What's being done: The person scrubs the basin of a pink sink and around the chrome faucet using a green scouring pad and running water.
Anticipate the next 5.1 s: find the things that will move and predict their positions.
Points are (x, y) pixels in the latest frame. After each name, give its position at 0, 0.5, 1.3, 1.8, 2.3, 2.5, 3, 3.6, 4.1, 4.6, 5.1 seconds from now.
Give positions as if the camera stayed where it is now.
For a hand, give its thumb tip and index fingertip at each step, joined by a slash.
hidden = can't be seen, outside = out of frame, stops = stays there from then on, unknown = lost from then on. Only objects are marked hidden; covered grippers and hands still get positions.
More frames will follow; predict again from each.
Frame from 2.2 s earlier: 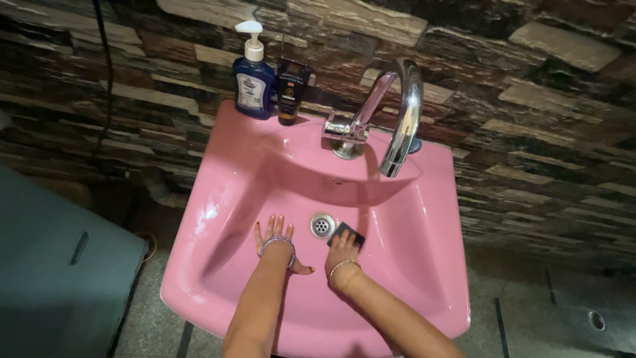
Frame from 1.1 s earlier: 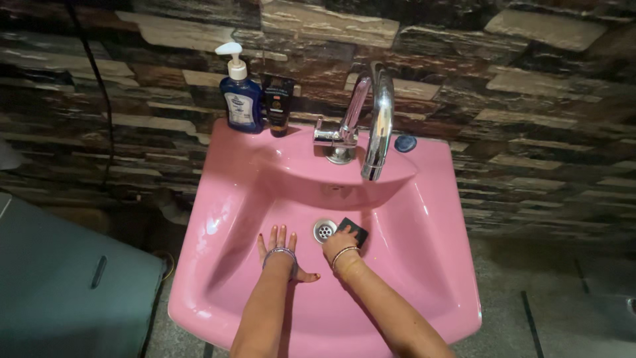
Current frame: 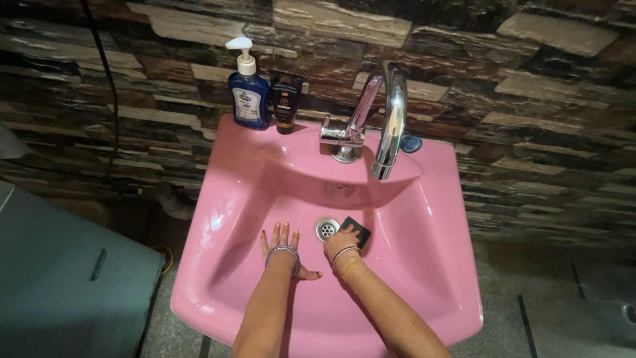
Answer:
green scouring pad: (355, 233) (354, 232) (353, 233) (355, 238) (350, 220) (347, 220) (336, 220) stops
right hand: (332, 242)/(339, 235) (335, 248)/(340, 239) (337, 246)/(343, 230) (335, 261)/(338, 244) (347, 260)/(343, 223) (346, 253)/(340, 223) (335, 250)/(327, 225) (337, 251)/(329, 225) (334, 251)/(327, 224) stops

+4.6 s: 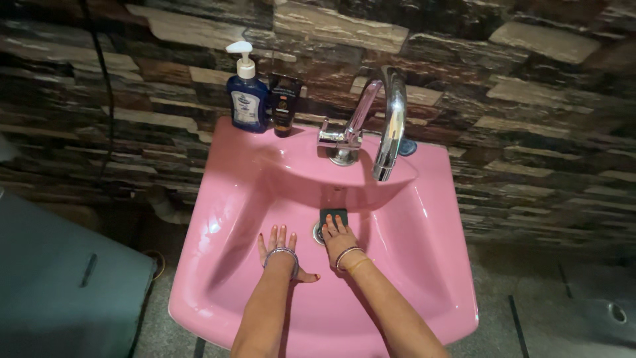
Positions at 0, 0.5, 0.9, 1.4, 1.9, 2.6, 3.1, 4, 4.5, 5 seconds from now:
green scouring pad: (333, 220) (333, 218) (330, 219) (330, 219) (330, 219) (330, 220) (323, 237) (341, 227) (368, 227) (365, 235)
right hand: (334, 257)/(326, 225) (331, 255)/(325, 224) (325, 236)/(324, 210) (330, 233)/(331, 219) (325, 247)/(325, 234) (329, 247)/(328, 230) (322, 276)/(321, 250) (331, 265)/(334, 245) (354, 243)/(365, 226) (348, 244)/(357, 235)

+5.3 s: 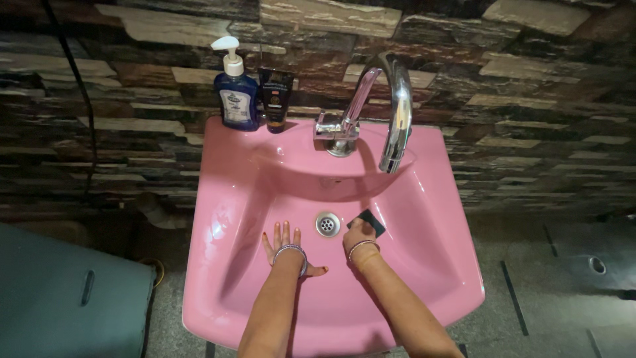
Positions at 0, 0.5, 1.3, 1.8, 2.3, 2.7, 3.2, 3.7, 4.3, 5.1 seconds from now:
green scouring pad: (367, 224) (366, 224) (367, 225) (366, 225) (367, 224) (365, 224) (360, 227) (360, 227) (358, 221) (352, 234)
right hand: (353, 251)/(358, 231) (356, 257)/(355, 240) (355, 255)/(356, 237) (354, 255)/(356, 236) (355, 257)/(357, 238) (355, 257)/(355, 238) (352, 262)/(352, 248) (354, 260)/(351, 244) (354, 251)/(352, 222) (351, 253)/(343, 229)

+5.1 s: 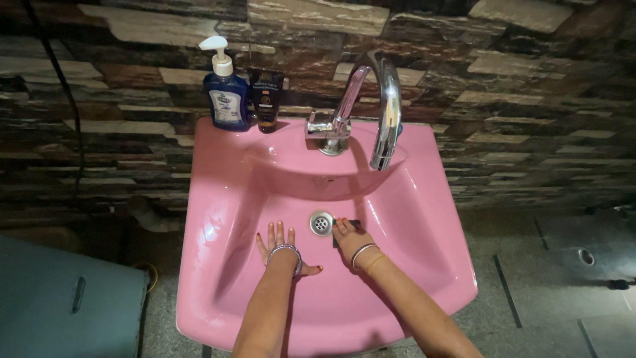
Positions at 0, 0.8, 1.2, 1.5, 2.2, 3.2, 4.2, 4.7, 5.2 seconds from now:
green scouring pad: (346, 232) (320, 232) (335, 236) (339, 237) (333, 231) (334, 234) (330, 233) (334, 236) (334, 236)
right hand: (345, 251)/(337, 227) (324, 258)/(309, 226) (327, 265)/(325, 230) (334, 266)/(329, 231) (345, 259)/(326, 224) (334, 262)/(326, 226) (323, 243)/(324, 211) (354, 208)/(352, 209) (350, 234)/(350, 226)

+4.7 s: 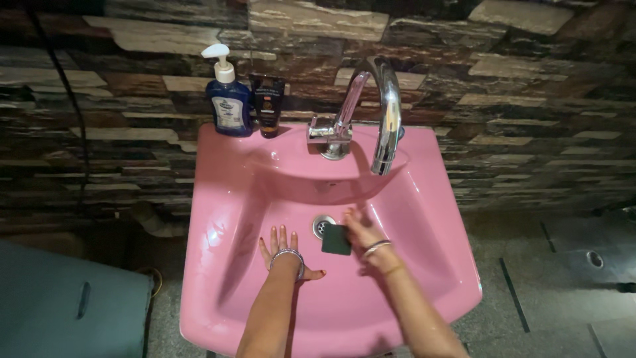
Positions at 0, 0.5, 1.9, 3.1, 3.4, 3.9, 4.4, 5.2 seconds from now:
green scouring pad: (336, 240) (336, 240) (319, 229) (350, 229) (349, 228) (345, 227) (346, 237) (315, 233)
left hand: (324, 279)/(292, 232) (324, 279)/(292, 232) (325, 281)/(293, 234) (325, 280)/(293, 231) (325, 281)/(294, 233) (327, 278)/(303, 232) (338, 273)/(320, 230) (326, 290)/(295, 232)
right hand: (356, 212)/(354, 213) (352, 238)/(353, 230) (336, 268)/(316, 233) (341, 258)/(347, 239) (344, 255)/(346, 245) (345, 233)/(351, 233) (350, 254)/(350, 247) (331, 258)/(321, 232)

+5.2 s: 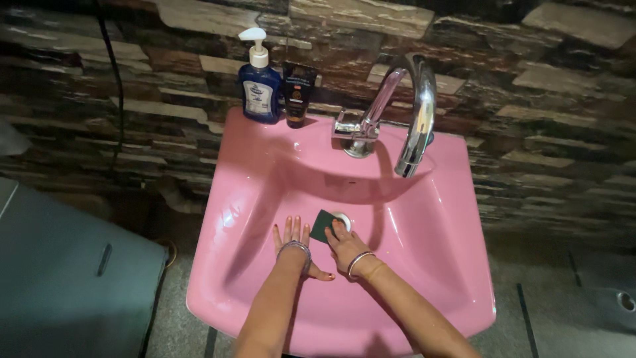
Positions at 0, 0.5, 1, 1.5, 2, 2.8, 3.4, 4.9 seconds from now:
green scouring pad: (325, 227) (323, 220) (339, 212) (331, 215) (375, 210) (341, 189) (335, 195) (319, 213)
right hand: (338, 254)/(331, 227) (333, 243)/(325, 220) (341, 241)/(341, 215) (336, 230)/(334, 214) (377, 206)/(375, 211) (345, 199)/(345, 192) (336, 228)/(329, 207) (318, 235)/(315, 219)

